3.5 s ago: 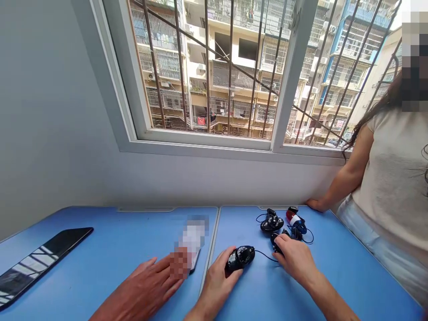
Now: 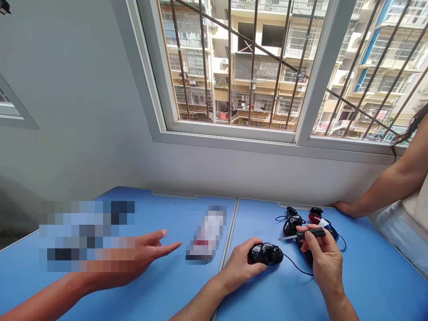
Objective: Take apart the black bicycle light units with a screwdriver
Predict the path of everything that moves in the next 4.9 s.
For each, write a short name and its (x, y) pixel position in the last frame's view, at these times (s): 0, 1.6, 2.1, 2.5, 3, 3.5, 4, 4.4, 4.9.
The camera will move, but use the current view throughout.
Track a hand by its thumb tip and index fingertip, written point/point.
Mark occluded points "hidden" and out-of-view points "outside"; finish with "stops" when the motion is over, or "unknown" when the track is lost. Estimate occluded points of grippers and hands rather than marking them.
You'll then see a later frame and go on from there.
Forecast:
black-handled screwdriver: (306, 235) (270, 242) (295, 237) (284, 245) (280, 248) (278, 249) (275, 253) (276, 249) (270, 252)
left hand: (216, 248)/(215, 240) (210, 293)/(211, 273) unknown
right hand: (258, 231)/(259, 226) (222, 243)/(222, 233) (244, 233)/(246, 225) (233, 243)/(236, 230) (230, 246)/(234, 230) (226, 248)/(229, 232) (224, 252)/(225, 237) (229, 246)/(225, 229) (226, 249)/(216, 239)

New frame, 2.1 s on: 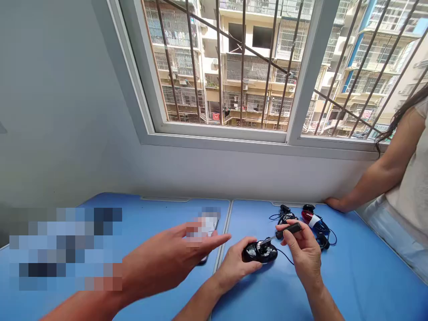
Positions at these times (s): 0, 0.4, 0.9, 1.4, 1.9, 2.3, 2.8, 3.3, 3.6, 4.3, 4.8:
black-handled screwdriver: (286, 232) (275, 240) (272, 243) (270, 245) (267, 248) (267, 244) (262, 247) (256, 247) (257, 245) (260, 245) (261, 247)
right hand: (237, 231)/(239, 223) (227, 242)/(230, 229) (224, 245)/(228, 229) (220, 247)/(223, 231) (218, 251)/(218, 236) (223, 244)/(218, 229) (220, 248)/(210, 239) (211, 248)/(207, 235) (214, 242)/(207, 230) (214, 241)/(210, 232) (217, 246)/(209, 237)

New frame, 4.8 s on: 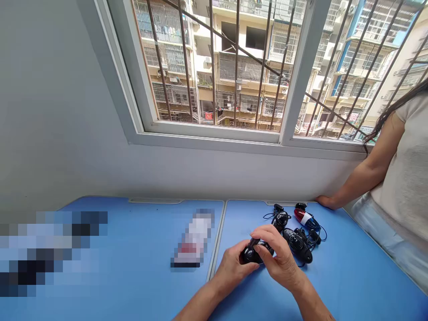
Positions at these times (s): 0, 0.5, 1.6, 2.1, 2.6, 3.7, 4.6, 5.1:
black-handled screwdriver: (253, 243) (251, 241) (251, 248) (245, 249) (247, 246) (250, 247) (246, 249) (247, 249)
right hand: (211, 245)/(203, 236) (208, 241)/(200, 234) (205, 248)/(200, 237) (204, 251)/(193, 242) (203, 248)/(196, 236) (204, 245)/(198, 239) (198, 245)/(194, 236) (199, 245)/(195, 238)

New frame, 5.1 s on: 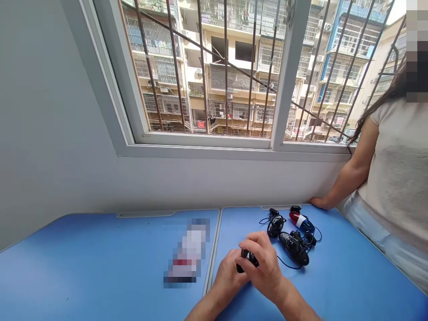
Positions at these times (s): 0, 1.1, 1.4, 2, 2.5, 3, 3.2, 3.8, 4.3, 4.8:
black bicycle light with wired switch: (247, 261) (246, 265) (247, 262) (247, 263) (246, 264) (248, 264) (249, 263) (251, 266) (253, 270) (258, 264)
black-handled screwdriver: (244, 253) (242, 256) (244, 255) (245, 254) (243, 259) (248, 255) (248, 254) (251, 257) (250, 267) (278, 243)
left hand: (205, 266)/(205, 263) (204, 267)/(204, 262) (204, 265)/(205, 262) (204, 267)/(205, 262) (202, 266)/(202, 262) (204, 267)/(203, 260) (203, 266)/(205, 257) (206, 269)/(205, 263) (203, 268)/(205, 260) (203, 269)/(205, 244)
right hand: (197, 254)/(192, 247) (198, 253)/(189, 249) (195, 257)/(191, 245) (198, 253)/(193, 245) (194, 259)/(189, 247) (201, 256)/(195, 245) (202, 256)/(195, 243) (206, 257)/(197, 248) (205, 263)/(192, 255) (227, 241)/(229, 228)

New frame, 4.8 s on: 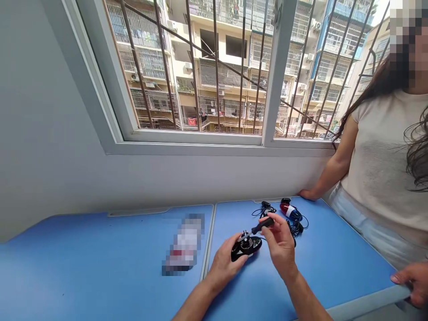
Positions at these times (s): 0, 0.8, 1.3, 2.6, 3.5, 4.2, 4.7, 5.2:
black bicycle light with wired switch: (246, 247) (253, 270) (256, 270) (228, 242) (251, 236) (259, 261) (257, 251) (255, 253)
black-handled screwdriver: (262, 226) (280, 233) (301, 235) (297, 225) (297, 223) (289, 221) stops
smartphone with lit screen: (184, 244) (184, 244) (184, 244) (184, 244) (184, 244) (184, 244) (184, 244) (192, 236)
left hand: (197, 255)/(199, 234) (201, 300)/(213, 244) (195, 272)/(226, 271) (187, 243)/(186, 228) (212, 243)/(206, 236) (219, 286)/(213, 262) (212, 266)/(208, 238) (145, 249)/(131, 230)
right hand: (218, 228)/(219, 216) (236, 225)/(239, 218) (258, 225)/(259, 222) (252, 217)/(255, 213) (257, 217)/(260, 213) (253, 220)/(257, 215) (249, 221)/(253, 216) (246, 222)/(249, 216)

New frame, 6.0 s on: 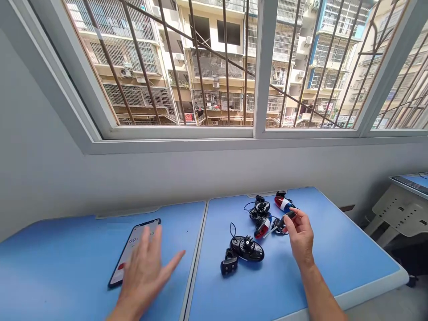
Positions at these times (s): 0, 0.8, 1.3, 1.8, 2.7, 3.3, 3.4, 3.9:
black bicycle light with wired switch: (247, 249) (232, 242) (225, 235) (226, 236) stops
black-handled screwdriver: (286, 218) (280, 220) (247, 214) (243, 216) (241, 217) (241, 215) stops
left hand: (135, 242)/(117, 223) (188, 252)/(185, 244) (188, 250)/(184, 239) (190, 253)/(189, 236) stops
right hand: (237, 215)/(241, 209) (233, 219)/(237, 212) (209, 216)/(211, 207) (208, 222)/(209, 211) (208, 224)/(206, 212) (205, 221)/(203, 209) (207, 222)/(205, 209) (205, 222)/(202, 206)

